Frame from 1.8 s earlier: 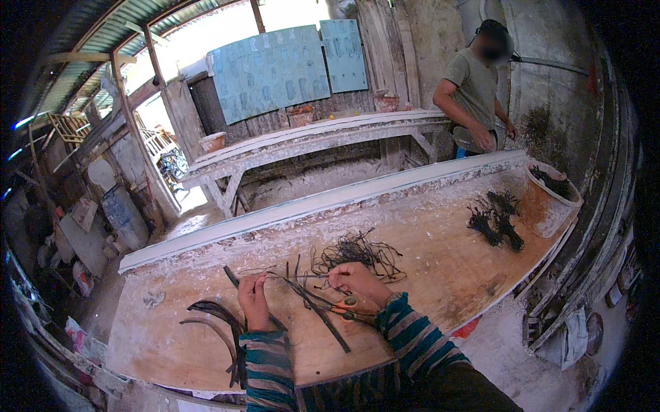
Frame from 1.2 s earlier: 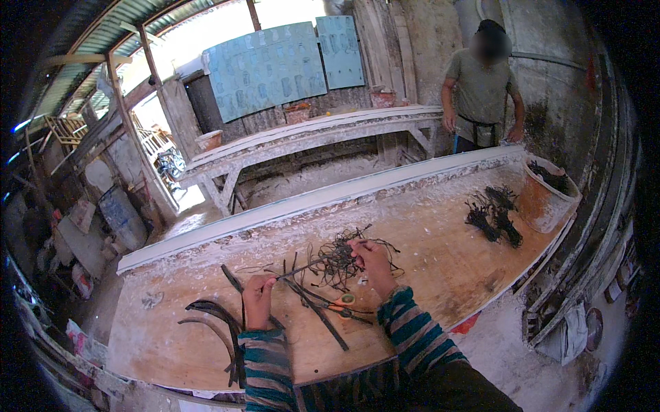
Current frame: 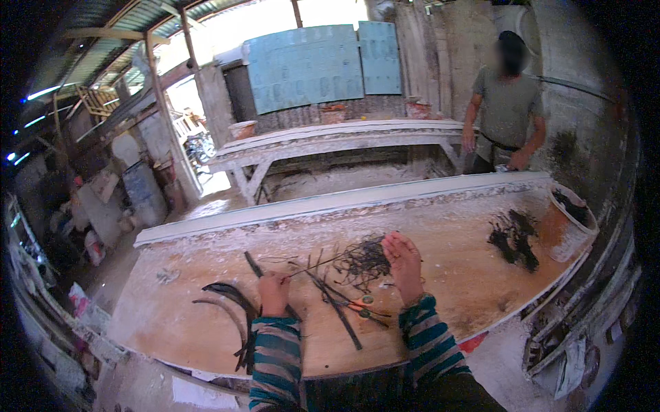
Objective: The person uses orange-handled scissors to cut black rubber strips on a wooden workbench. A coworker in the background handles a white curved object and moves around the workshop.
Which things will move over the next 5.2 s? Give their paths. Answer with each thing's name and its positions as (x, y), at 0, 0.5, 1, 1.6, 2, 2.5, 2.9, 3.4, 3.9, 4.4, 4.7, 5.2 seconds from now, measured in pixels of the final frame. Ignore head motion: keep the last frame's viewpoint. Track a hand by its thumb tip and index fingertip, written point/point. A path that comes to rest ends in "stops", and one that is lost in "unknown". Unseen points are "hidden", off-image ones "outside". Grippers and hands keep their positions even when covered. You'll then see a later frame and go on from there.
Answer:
thin black rubber strip: (332, 260) (317, 260) (305, 253) (310, 274) (308, 274) (313, 250) (308, 255) (305, 255) (312, 253) (317, 266) stops
left hand: (288, 279)/(286, 275) (329, 280)/(331, 279) (332, 282)/(332, 282) (311, 271)/(314, 274) (278, 264)/(284, 268) (330, 282)/(335, 277) (331, 284)/(334, 278) (330, 283)/(331, 282) (331, 283)/(328, 286) (324, 278)/(325, 284) stops
right hand: (396, 241)/(392, 233) (348, 276)/(343, 270) (343, 283)/(342, 282) (340, 287)/(337, 282) (342, 286)/(340, 284) (345, 279)/(342, 277) (338, 285)/(339, 283) (338, 289)/(338, 285) (337, 289)/(336, 288) stops

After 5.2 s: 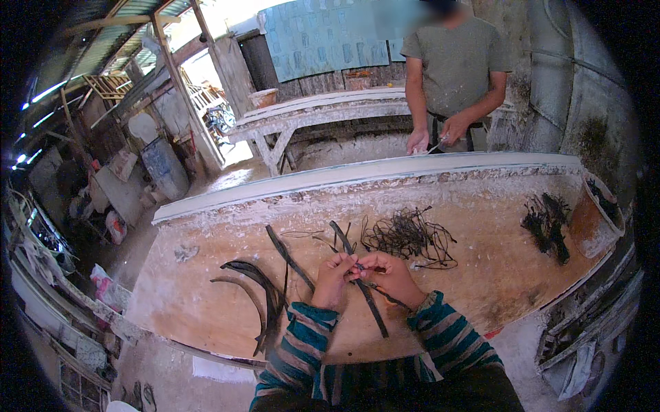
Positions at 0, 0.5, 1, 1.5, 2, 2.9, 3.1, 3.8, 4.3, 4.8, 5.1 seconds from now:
thin black rubber strip: (344, 243) (350, 248) (334, 251) (334, 255) (350, 253) (351, 234) (352, 233) (358, 267) (361, 265) stops
left hand: (353, 256)/(353, 263) (358, 259)/(357, 265) (365, 265)/(365, 263) (365, 267)/(365, 263) (364, 270)/(363, 267) (361, 265)/(356, 263) (362, 263)/(356, 261) (355, 263)/(355, 259) (359, 264)/(359, 259) (363, 266)/(363, 260) (362, 269)/(362, 264)
right hand: (362, 274)/(360, 265) (367, 274)/(362, 266) (372, 261)/(369, 263) (370, 262)/(362, 265) (370, 263)/(362, 266) (372, 260)/(368, 259) (370, 263)/(368, 261) (367, 270)/(364, 265) (368, 268)/(368, 264) stops

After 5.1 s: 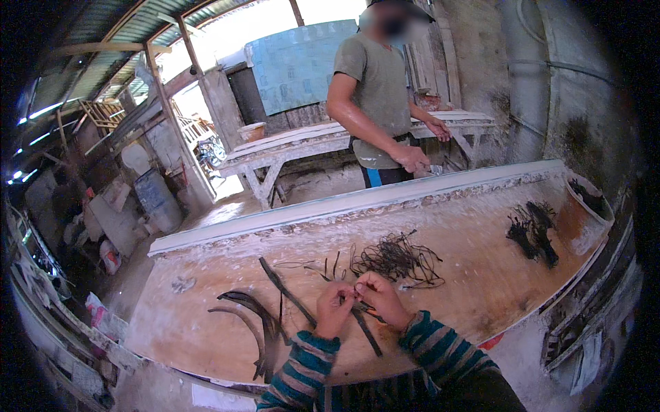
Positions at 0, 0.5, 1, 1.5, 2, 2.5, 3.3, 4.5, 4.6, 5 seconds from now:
left hand: (352, 294)/(352, 289) (350, 294)/(349, 291) (345, 291)/(336, 284) (348, 294)/(346, 289) (352, 293)/(353, 289) (346, 288)/(347, 285) (344, 287)/(345, 283) (347, 289)/(351, 290) (348, 290)/(351, 291) (344, 286)/(344, 290)

